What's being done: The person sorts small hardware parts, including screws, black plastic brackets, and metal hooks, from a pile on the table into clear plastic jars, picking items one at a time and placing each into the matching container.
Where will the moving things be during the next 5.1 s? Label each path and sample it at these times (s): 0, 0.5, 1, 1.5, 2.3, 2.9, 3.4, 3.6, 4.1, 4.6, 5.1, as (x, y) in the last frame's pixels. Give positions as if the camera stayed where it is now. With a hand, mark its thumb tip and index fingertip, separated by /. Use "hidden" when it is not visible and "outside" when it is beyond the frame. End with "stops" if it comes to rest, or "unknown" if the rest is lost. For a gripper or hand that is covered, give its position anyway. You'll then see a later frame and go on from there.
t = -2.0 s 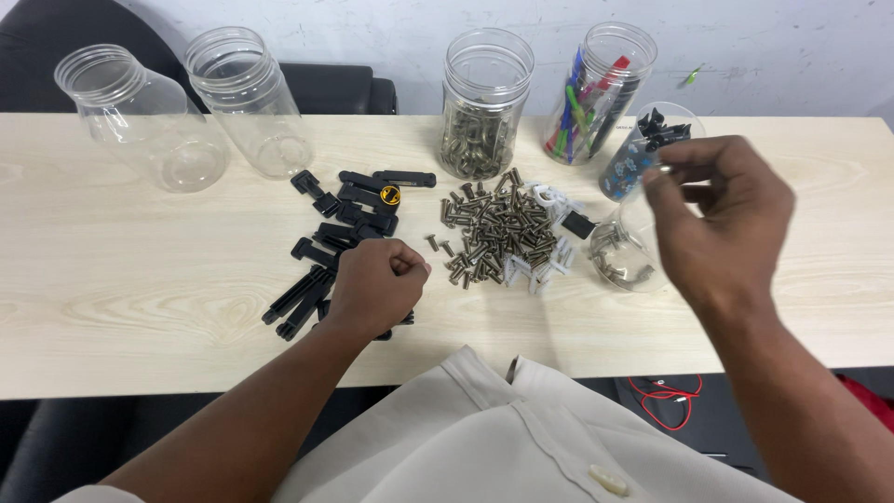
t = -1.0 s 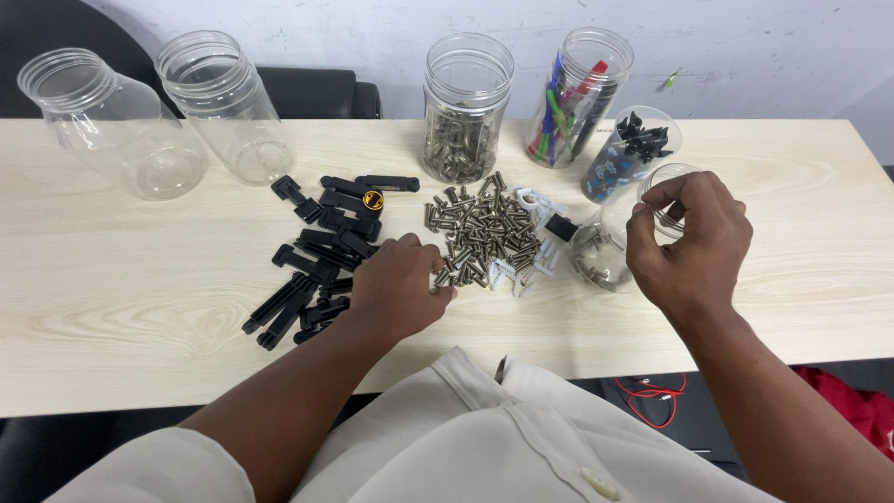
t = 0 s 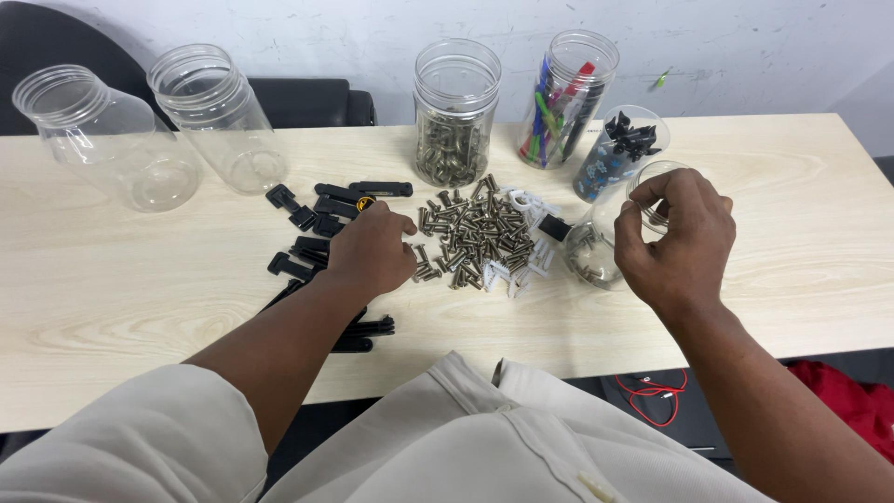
yellow and black ring: (366, 203) (366, 203) (366, 203) (366, 203) (366, 203) (366, 203) (366, 203) (366, 203) (369, 199) (372, 196) (415, 187)
small metal screw: hidden (406, 255) (444, 219) (493, 211) hidden hidden hidden hidden hidden hidden hidden
left hand: (406, 254)/(411, 234) (404, 259)/(399, 249) (447, 230)/(443, 216) (497, 224)/(498, 188) (405, 286)/(403, 264) (418, 285)/(417, 265) (421, 285)/(425, 269) (409, 259)/(400, 241) (376, 216)/(348, 202) (390, 199)/(378, 187) (442, 201)/(419, 163)
right hand: (632, 210)/(644, 207) (634, 209)/(645, 204) (619, 179)/(629, 176) (509, 203)/(498, 214) (685, 149)/(686, 160) (633, 196)/(655, 191) (627, 203)/(652, 189) stops

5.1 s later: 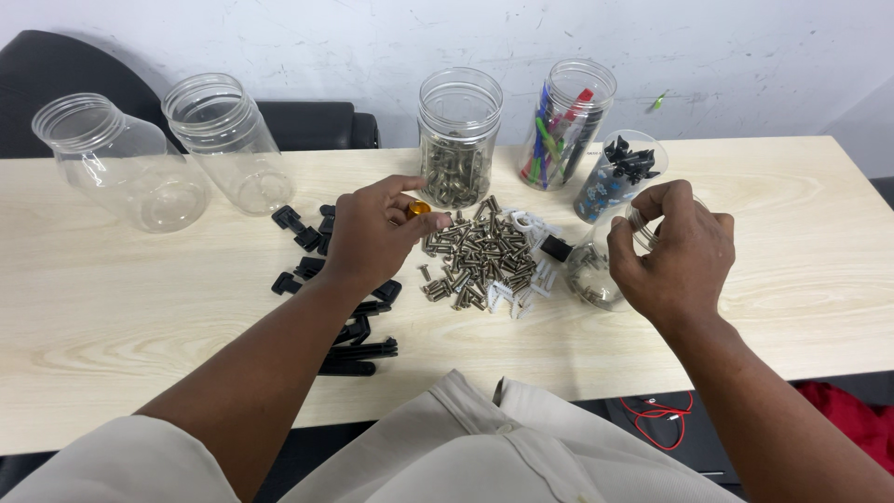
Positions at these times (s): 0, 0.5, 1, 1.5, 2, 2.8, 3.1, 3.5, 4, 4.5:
yellow and black ring: (418, 210) (422, 209) (430, 184) (440, 93) (449, 172) stops
small metal screw: hidden hidden hidden hidden hidden hidden hidden (453, 265) (493, 285) (658, 196)
left hand: (444, 223)/(421, 185) (449, 211)/(433, 183) (461, 202)/(435, 173) (461, 108)/(440, 88) (432, 181)/(420, 182) (418, 300)/(424, 287) (419, 301)/(422, 300) (446, 275)/(448, 269) (484, 289)/(488, 285) (429, 299)/(426, 286)
right hand: (623, 226)/(645, 211) (623, 224)/(644, 211) (623, 223)/(645, 210) (622, 223)/(645, 210) (623, 224)/(644, 210) (639, 226)/(651, 206) (568, 265)/(573, 247) (517, 293)/(519, 290) (495, 303)/(497, 281) (651, 199)/(665, 198)

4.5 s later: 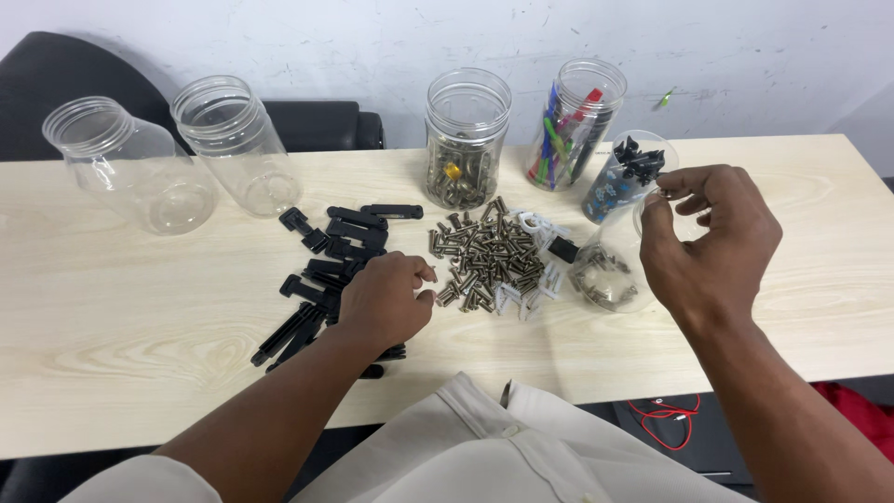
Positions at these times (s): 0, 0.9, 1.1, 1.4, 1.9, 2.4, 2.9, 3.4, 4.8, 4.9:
small metal screw: hidden (446, 291) (442, 291) (445, 282) (490, 244) (508, 236) (643, 194) hidden hidden hidden
small metal screw: hidden hidden hidden hidden hidden hidden (450, 301) (451, 303) (491, 215) (491, 224)
left hand: (430, 297)/(428, 284) (433, 304)/(431, 303) (432, 306)/(430, 303) (446, 289)/(434, 289) (485, 227)/(485, 236) (478, 224)/(486, 228) (445, 322)/(434, 291) (447, 312)/(436, 309) (471, 229)/(487, 216) (484, 231)/(495, 224)
right hand: (655, 195)/(669, 195) (651, 213)/(645, 206) (651, 215)/(645, 205) (624, 208)/(618, 194) (496, 263)/(494, 238) (517, 241)/(522, 217) (640, 200)/(659, 199) (665, 191)/(688, 194) (512, 227)/(515, 201) (494, 240)/(492, 215)

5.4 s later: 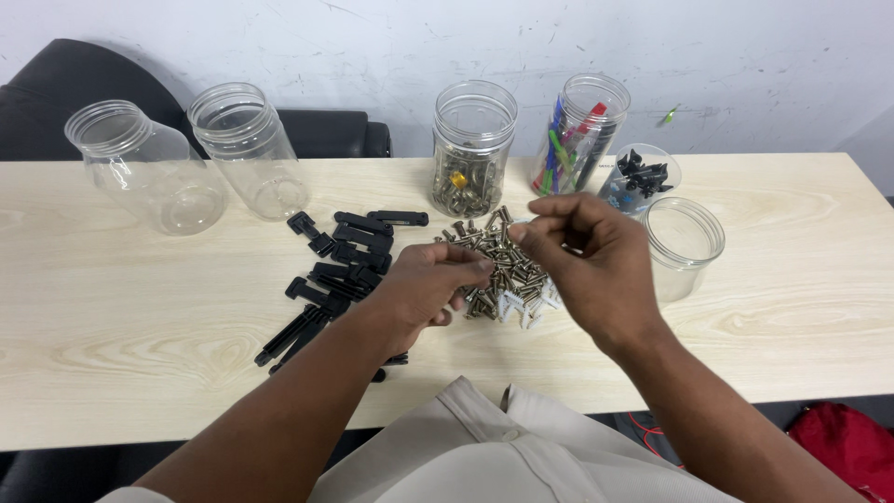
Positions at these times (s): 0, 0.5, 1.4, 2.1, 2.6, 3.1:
small metal screw: (520, 224) (648, 190) hidden hidden hidden hidden
small metal screw: hidden hidden (436, 276) (460, 258) (500, 230) (516, 246)
left hand: (485, 274)/(479, 276) (441, 279)/(430, 268) (435, 282)/(436, 274) (464, 268)/(457, 251) (504, 245)/(499, 215) (520, 261)/(519, 237)
right hand: (522, 233)/(527, 216) (649, 195)/(663, 193) (639, 212)/(656, 217) (624, 204)/(641, 212) (511, 236)/(508, 234) (526, 252)/(521, 248)

